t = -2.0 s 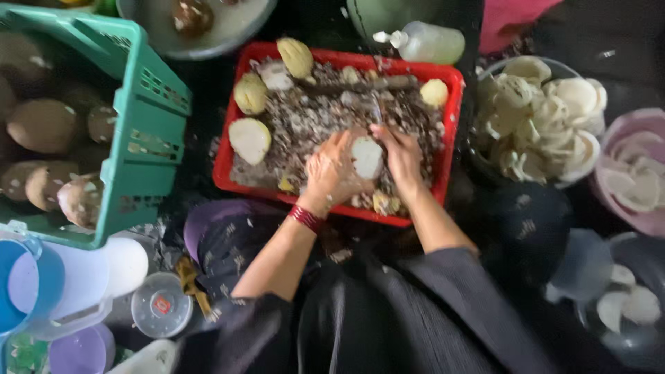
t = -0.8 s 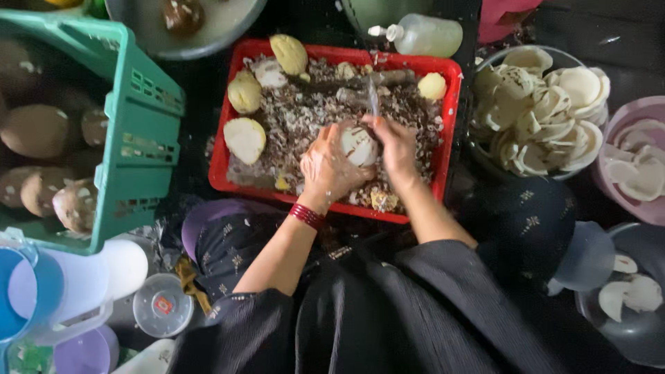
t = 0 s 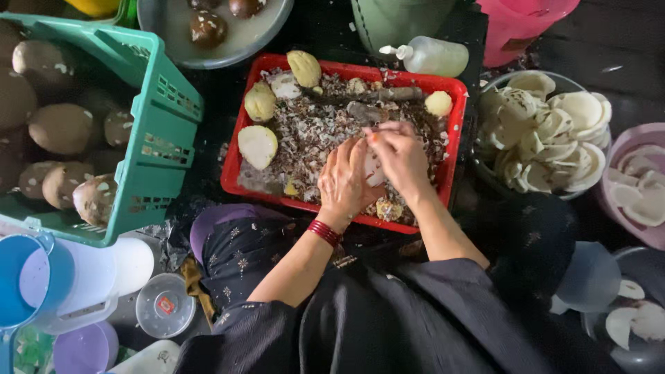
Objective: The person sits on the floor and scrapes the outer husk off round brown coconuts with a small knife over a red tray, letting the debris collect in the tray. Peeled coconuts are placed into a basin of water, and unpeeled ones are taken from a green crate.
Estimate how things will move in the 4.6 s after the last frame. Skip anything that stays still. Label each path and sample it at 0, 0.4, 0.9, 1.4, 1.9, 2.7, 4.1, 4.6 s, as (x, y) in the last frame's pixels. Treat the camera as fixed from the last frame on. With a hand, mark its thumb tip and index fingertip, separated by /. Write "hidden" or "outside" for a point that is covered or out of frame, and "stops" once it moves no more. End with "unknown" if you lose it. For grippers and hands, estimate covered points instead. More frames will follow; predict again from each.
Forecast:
white peeled coconut: (369, 166) (371, 165) (355, 164) (360, 156) (352, 169) (359, 169) (359, 164) (363, 162)
small metal peeler: (384, 120) (385, 124) (347, 136) hidden hidden (379, 116) hidden hidden
left hand: (379, 188)/(363, 140) (373, 185)/(361, 134) (373, 161)/(363, 129) (375, 187)/(351, 130) (376, 172)/(346, 130) (372, 201)/(329, 149) (370, 192)/(356, 138) (359, 188)/(358, 136)
right hand: (373, 136)/(377, 136) (389, 143)/(377, 146) (372, 141)/(373, 148) (379, 146)/(373, 146) (361, 150)/(362, 140) (390, 139)/(380, 138) (363, 138)/(354, 139) (372, 133)/(367, 142)

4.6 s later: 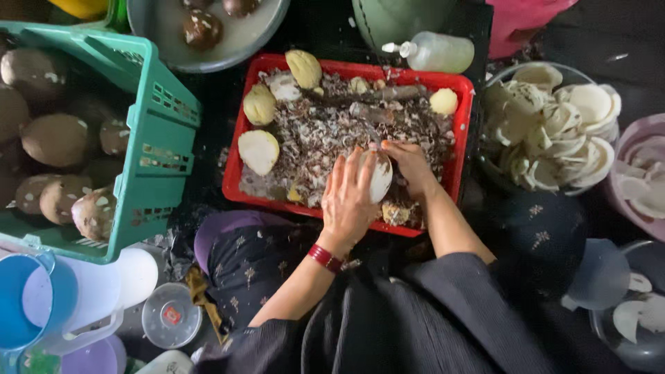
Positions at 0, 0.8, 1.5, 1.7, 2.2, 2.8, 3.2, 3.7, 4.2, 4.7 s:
white peeled coconut: (375, 176) (366, 172) (354, 176) (367, 170) (366, 169) (353, 174) (356, 170) (356, 168) (360, 167) (368, 170)
small metal peeler: hidden hidden (341, 157) (352, 146) (378, 120) (365, 134) (354, 145) (339, 150) hidden hidden
left hand: (371, 201)/(370, 150) (376, 196)/(356, 146) (375, 177)/(360, 143) (373, 200)/(356, 147) (380, 200)/(353, 144) (379, 196)/(354, 142) (370, 188)/(351, 145) (371, 179)/(352, 137) (371, 192)/(355, 144) (365, 191)/(362, 134)
right hand: (383, 142)/(377, 152) (363, 145)/(355, 147) (372, 157)/(371, 156) (369, 136)/(363, 144) (379, 144)/(371, 143) (362, 150)/(363, 146) (362, 156)/(366, 150) (367, 152)/(365, 146) (359, 138)/(355, 147) (378, 135)/(369, 139)

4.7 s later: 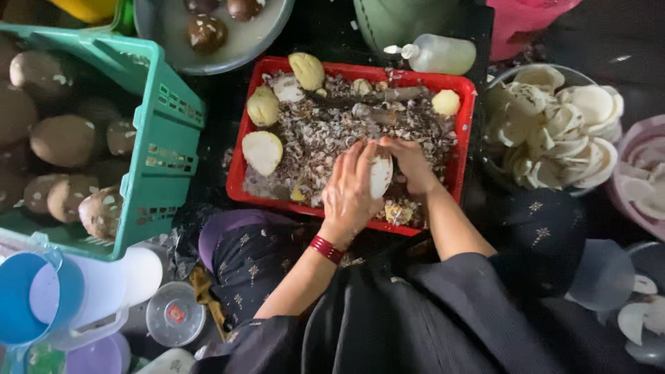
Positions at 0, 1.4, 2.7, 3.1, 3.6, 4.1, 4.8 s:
white peeled coconut: (376, 172) (373, 169) (369, 168) (372, 165) (366, 168) (357, 161) (298, 139)
knife with grey handle: (356, 109) (356, 109) (356, 109) (356, 109) (356, 109) (356, 109) (319, 135)
left hand: (373, 193)/(370, 137) (391, 201)/(362, 140) (388, 195)/(367, 141) (383, 192)/(357, 140) (385, 192)/(354, 141) (376, 181)/(353, 136) (263, 134)/(290, 120)
right hand: (386, 138)/(378, 142) (391, 140)/(381, 141) (375, 139)/(372, 134) (403, 136)/(389, 136) (389, 142)/(381, 136) (390, 113)/(384, 106) (345, 173)/(347, 173)

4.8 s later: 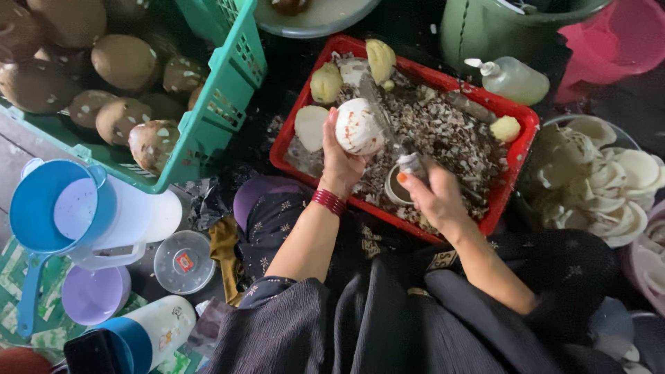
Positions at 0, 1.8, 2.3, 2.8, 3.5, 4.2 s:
white peeled coconut: (359, 127) outside (1, 184) (20, 190) (286, 91) (368, 106)
knife with grey handle: (391, 130) (295, 98) (355, 105) (381, 159) (401, 148) (401, 148)
dark-bladed knife with wooden handle: (453, 99) (453, 99) (453, 99) (453, 99) (465, 92) (509, 137)
left hand: (329, 113)/(355, 106) outside unknown
right hand: (408, 174)/(406, 174) (337, 121)/(336, 123) (380, 126)/(391, 132) (403, 165)/(410, 148) (467, 103)/(471, 98) (446, 174)/(438, 161)

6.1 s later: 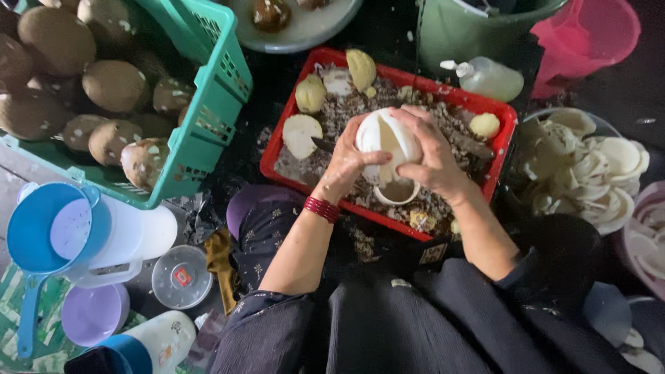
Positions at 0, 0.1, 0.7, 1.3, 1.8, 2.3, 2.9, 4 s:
white peeled coconut: (388, 142) (384, 142) (382, 129) (349, 101) (299, 7) (296, 12) (349, 43) (613, 199)
left hand: (389, 158)/(377, 116) (385, 159)/(376, 120) (342, 142)/(339, 105) (322, 107)/(325, 79) (280, 10)/outside (280, 10)/(268, 4) (324, 58)/(329, 51) (362, 123)/(357, 105)
right hand: (398, 171)/(391, 114) (402, 160)/(394, 115) (415, 137)/(405, 108) (367, 120)/(360, 98) (319, 1)/outside outside (361, 40)/(370, 28) (593, 215)/(583, 208)

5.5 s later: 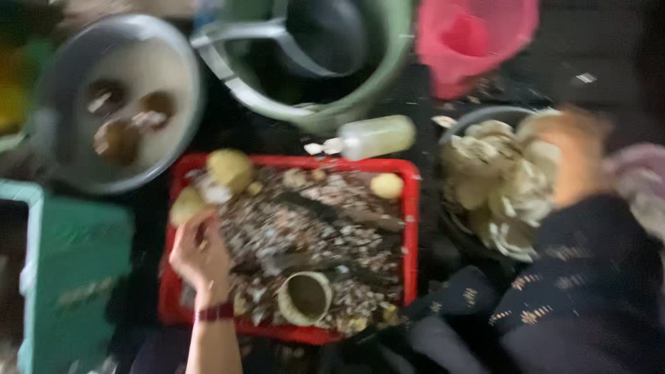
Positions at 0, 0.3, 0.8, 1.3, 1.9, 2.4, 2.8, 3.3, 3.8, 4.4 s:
knife with grey handle: (272, 264) (272, 264) (272, 264) (272, 264) (272, 264) (272, 264) (262, 264) (298, 225) stops
wet brown coconut: (155, 110) (155, 110) (151, 107) (112, 109) (249, 305) (296, 313) (296, 314) (292, 316) (297, 311) (263, 328)
left hand: (212, 216)/(208, 213) (159, 214)/(155, 209) (146, 212)/(139, 206) (147, 210)/(135, 199) (260, 346)/(228, 280) (315, 343)/(287, 301) (320, 347)/(268, 293) (311, 351)/(262, 288) (310, 341)/(275, 296) outside/(252, 292)
right hand: (551, 136)/(554, 130) (429, 163)/(415, 156) (157, 127)/(116, 87) (102, 98)/(111, 95) (342, 261)/(339, 230) (369, 265)/(355, 246) (323, 257)/(311, 239) (368, 239)/(358, 225) (369, 262)/(356, 242) (348, 270)/(330, 256)

